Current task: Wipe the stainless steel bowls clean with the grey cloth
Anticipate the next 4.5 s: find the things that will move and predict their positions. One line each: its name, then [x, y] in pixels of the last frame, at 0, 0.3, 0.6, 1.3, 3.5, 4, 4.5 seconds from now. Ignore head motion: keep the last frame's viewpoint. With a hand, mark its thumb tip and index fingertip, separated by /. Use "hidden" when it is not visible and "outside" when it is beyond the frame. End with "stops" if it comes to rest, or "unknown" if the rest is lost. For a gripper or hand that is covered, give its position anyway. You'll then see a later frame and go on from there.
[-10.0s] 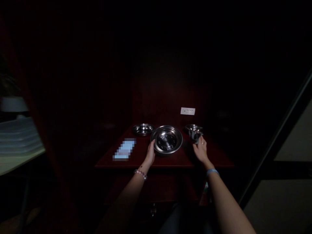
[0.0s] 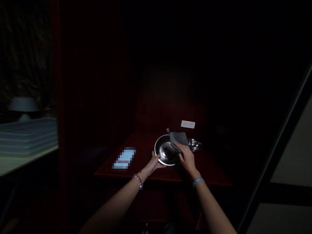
stainless steel bowl: [167, 150] [168, 153] [169, 155] [172, 159] hidden hidden [167, 151]
grey cloth: [178, 140] [166, 158] [164, 163] [167, 162] [174, 160] [173, 161] [173, 163]
right hand: [180, 154]/[175, 145] [172, 167]/[167, 161] [164, 174]/[161, 162] [162, 168]/[160, 163] [182, 165]/[175, 164] [174, 158]/[178, 159] [173, 158]/[171, 162]

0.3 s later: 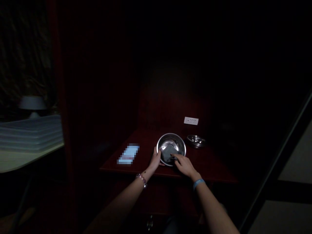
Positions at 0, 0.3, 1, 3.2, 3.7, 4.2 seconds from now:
stainless steel bowl: [171, 150] [172, 151] [175, 155] hidden hidden [170, 147]
grey cloth: [169, 154] [167, 159] [170, 158] [177, 156] [176, 157] [176, 159]
right hand: [175, 163]/[170, 157] [167, 170]/[164, 158] [165, 164]/[163, 159] [185, 161]/[178, 160] [177, 154]/[181, 155] [176, 154]/[174, 158]

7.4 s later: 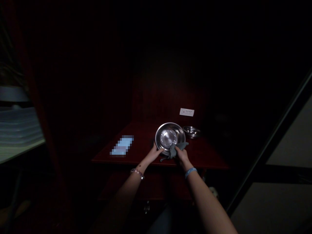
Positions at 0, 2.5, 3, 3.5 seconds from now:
stainless steel bowl: [170, 139] [170, 140] [167, 140] [171, 147]
grey cloth: [174, 150] [179, 147] [175, 150] [183, 151]
right hand: [174, 147]/[173, 147] [177, 146]/[177, 147] [173, 148]/[173, 148] [179, 149]/[179, 150]

